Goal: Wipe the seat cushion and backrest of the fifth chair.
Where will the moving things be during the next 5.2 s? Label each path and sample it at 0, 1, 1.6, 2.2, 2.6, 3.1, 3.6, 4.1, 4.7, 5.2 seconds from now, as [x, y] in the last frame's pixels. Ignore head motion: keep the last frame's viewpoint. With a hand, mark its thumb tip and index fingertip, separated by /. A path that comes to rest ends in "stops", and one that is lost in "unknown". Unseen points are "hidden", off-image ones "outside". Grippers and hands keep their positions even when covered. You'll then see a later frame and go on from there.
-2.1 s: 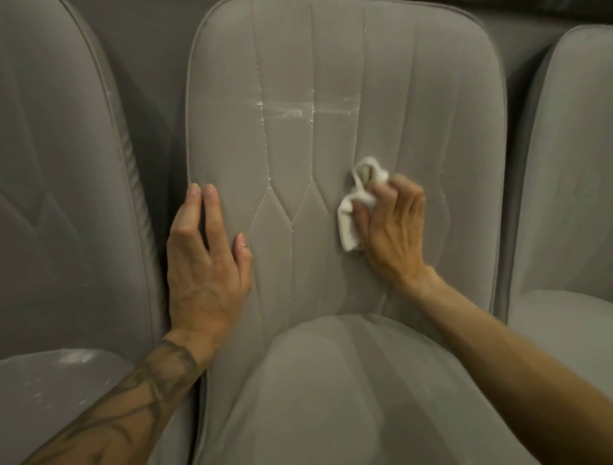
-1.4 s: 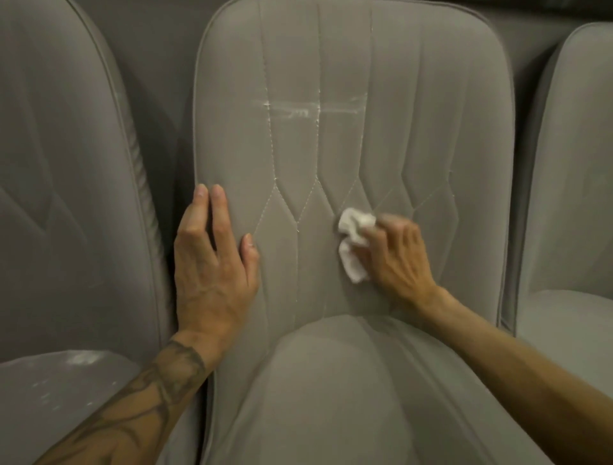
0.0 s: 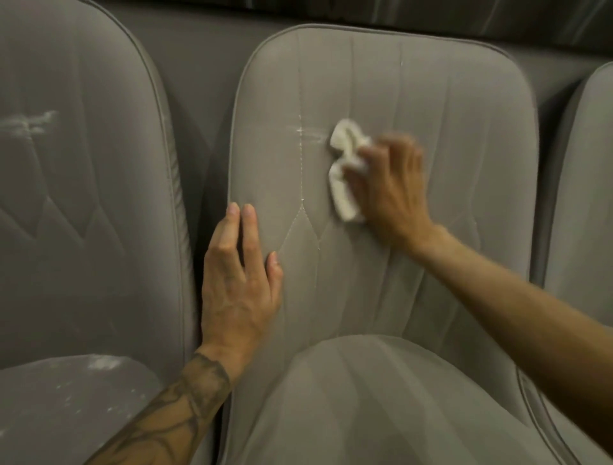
white cleaning cloth: [348, 168] [332, 278] [339, 268] [321, 138] [315, 97] [293, 184] [301, 295] [309, 330] [305, 190] [250, 55]
left hand: [264, 248]/[237, 208] [263, 247]/[234, 209] [263, 247]/[235, 208] [264, 247]/[237, 208] [263, 248]/[235, 209] [262, 247]/[235, 209] [263, 246]/[237, 208] [263, 246]/[235, 210] [263, 245]/[236, 208] [185, 228]/[166, 178]
right hand: [346, 167]/[362, 151] [340, 274]/[336, 262] [343, 264]/[350, 252] [319, 137]/[340, 133] [315, 100]/[333, 99] [293, 187]/[308, 172] [302, 291]/[307, 275] [315, 322]/[307, 311] [307, 192]/[321, 176] [250, 48]/[274, 32]

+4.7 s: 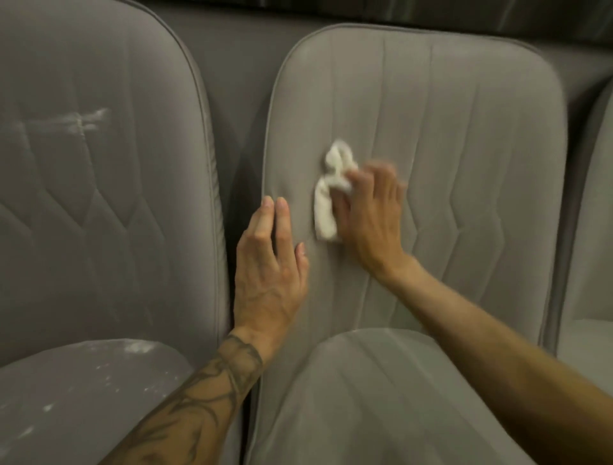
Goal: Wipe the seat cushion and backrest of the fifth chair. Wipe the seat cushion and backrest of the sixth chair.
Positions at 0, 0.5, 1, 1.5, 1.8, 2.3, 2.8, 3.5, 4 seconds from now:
white cleaning cloth: [333, 185] [287, 56] [267, 264] [288, 402] [302, 418] [337, 347] [302, 396] [290, 417] [157, 464]
left hand: [292, 238]/[269, 202] [222, 220]/[206, 172] [214, 321]/[200, 271] [222, 433]/[211, 375] [223, 434]/[210, 375] [223, 434]/[209, 375] [222, 434]/[208, 375] [220, 429]/[212, 373] outside/[95, 426]
right hand: [335, 188]/[349, 173] [289, 50]/[310, 34] [268, 267]/[277, 249] [285, 391]/[291, 378] [306, 408]/[313, 397] [350, 334]/[348, 332] [311, 375]/[313, 372] [302, 398]/[310, 387] [156, 458]/[193, 431]

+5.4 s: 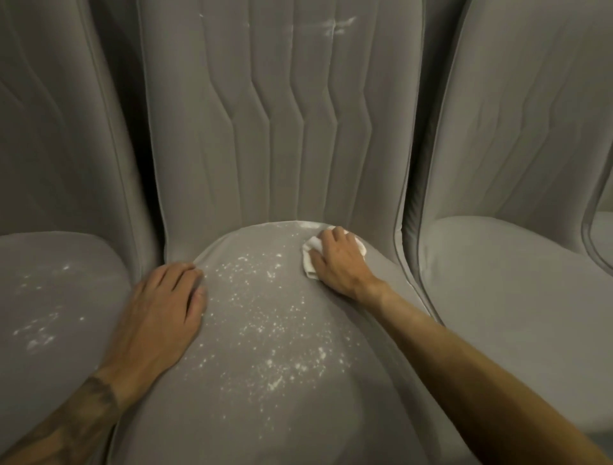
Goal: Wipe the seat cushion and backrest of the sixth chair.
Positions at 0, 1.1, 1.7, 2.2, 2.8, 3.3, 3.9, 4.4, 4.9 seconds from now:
white cleaning cloth: [319, 253] [322, 252] [333, 242] [325, 252] [339, 292] [380, 291] [340, 329] [324, 372] [336, 380]
right hand: [317, 249]/[324, 240] [322, 248]/[336, 247] [334, 233]/[349, 226] [323, 251]/[334, 245] [333, 294]/[342, 283] [377, 288]/[389, 283] [334, 332]/[345, 329] [316, 377]/[326, 371] [326, 385]/[338, 381]

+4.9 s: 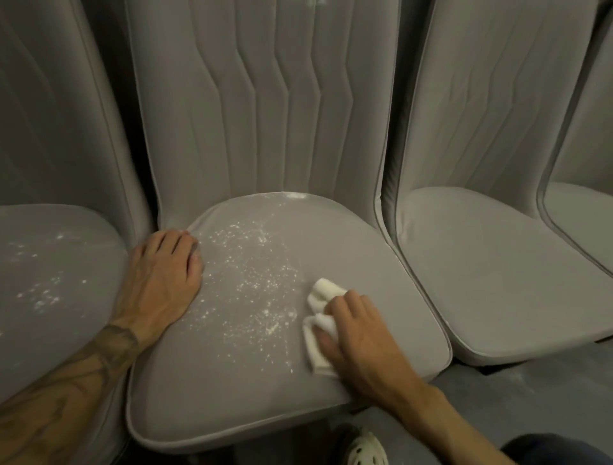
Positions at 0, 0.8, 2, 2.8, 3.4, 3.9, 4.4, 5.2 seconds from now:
white cleaning cloth: [324, 322] [311, 247] [285, 204] [252, 211] [251, 222] [249, 250] [248, 282] [276, 275]
left hand: [193, 255]/[191, 250] [193, 253]/[192, 249] [194, 253]/[193, 247] [171, 263]/[172, 258] [169, 275]/[168, 267] stops
right hand: [315, 326]/[326, 324] [308, 246]/[320, 244] [284, 199]/[296, 191] [251, 209]/[259, 202] [244, 224]/[253, 219] [244, 253]/[253, 249] [242, 285]/[253, 281] [266, 276]/[277, 278]

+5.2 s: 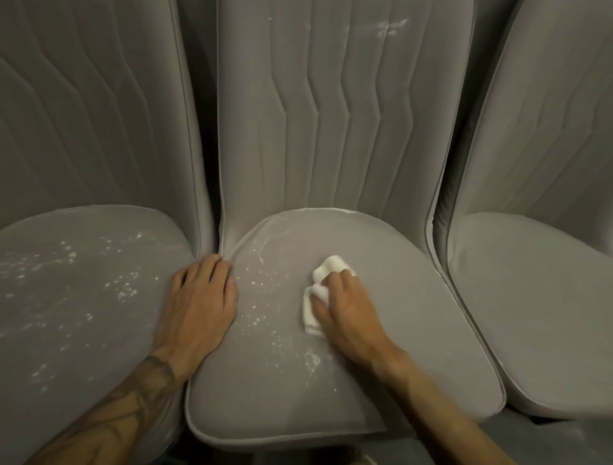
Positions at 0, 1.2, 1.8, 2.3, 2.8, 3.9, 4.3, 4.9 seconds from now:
white cleaning cloth: [323, 291] [335, 342] [261, 382] [278, 365] [303, 288] [264, 235] [291, 245] [254, 281]
left hand: [227, 280]/[226, 274] [227, 280]/[224, 274] [226, 281]/[223, 275] [225, 281]/[222, 277] [218, 285]/[216, 281] [195, 315]/[190, 304] stops
right hand: [314, 292]/[324, 295] [324, 341]/[336, 344] [239, 394]/[254, 381] [265, 363]/[279, 357] [298, 293]/[307, 284] [262, 230]/[269, 224] [285, 243]/[289, 240] [243, 285]/[252, 277]

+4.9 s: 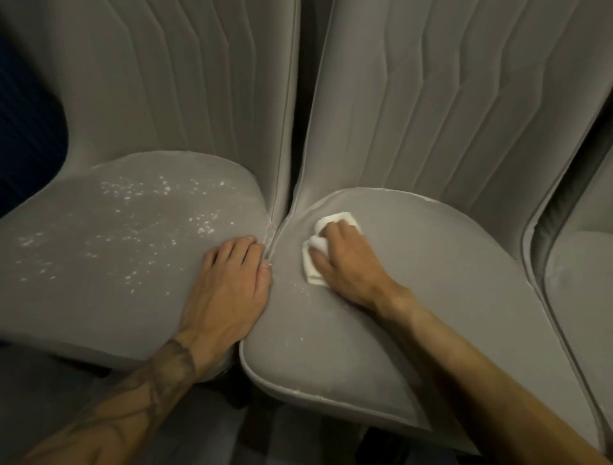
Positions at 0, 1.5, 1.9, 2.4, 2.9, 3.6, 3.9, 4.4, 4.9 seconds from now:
white cleaning cloth: [323, 245] [294, 245] [290, 248] [286, 253] [306, 291] [373, 280] [325, 355] [390, 380] [396, 383]
left hand: [260, 263]/[258, 256] [242, 263]/[245, 254] [230, 286]/[226, 264] [229, 289]/[223, 266] [228, 289]/[225, 263] stops
right hand: [312, 246]/[321, 241] [288, 241]/[299, 234] [283, 248]/[294, 240] [277, 254]/[287, 243] [294, 297]/[305, 290] [367, 277]/[379, 274] [313, 365]/[323, 353] [376, 397]/[380, 376] [381, 402]/[385, 386]

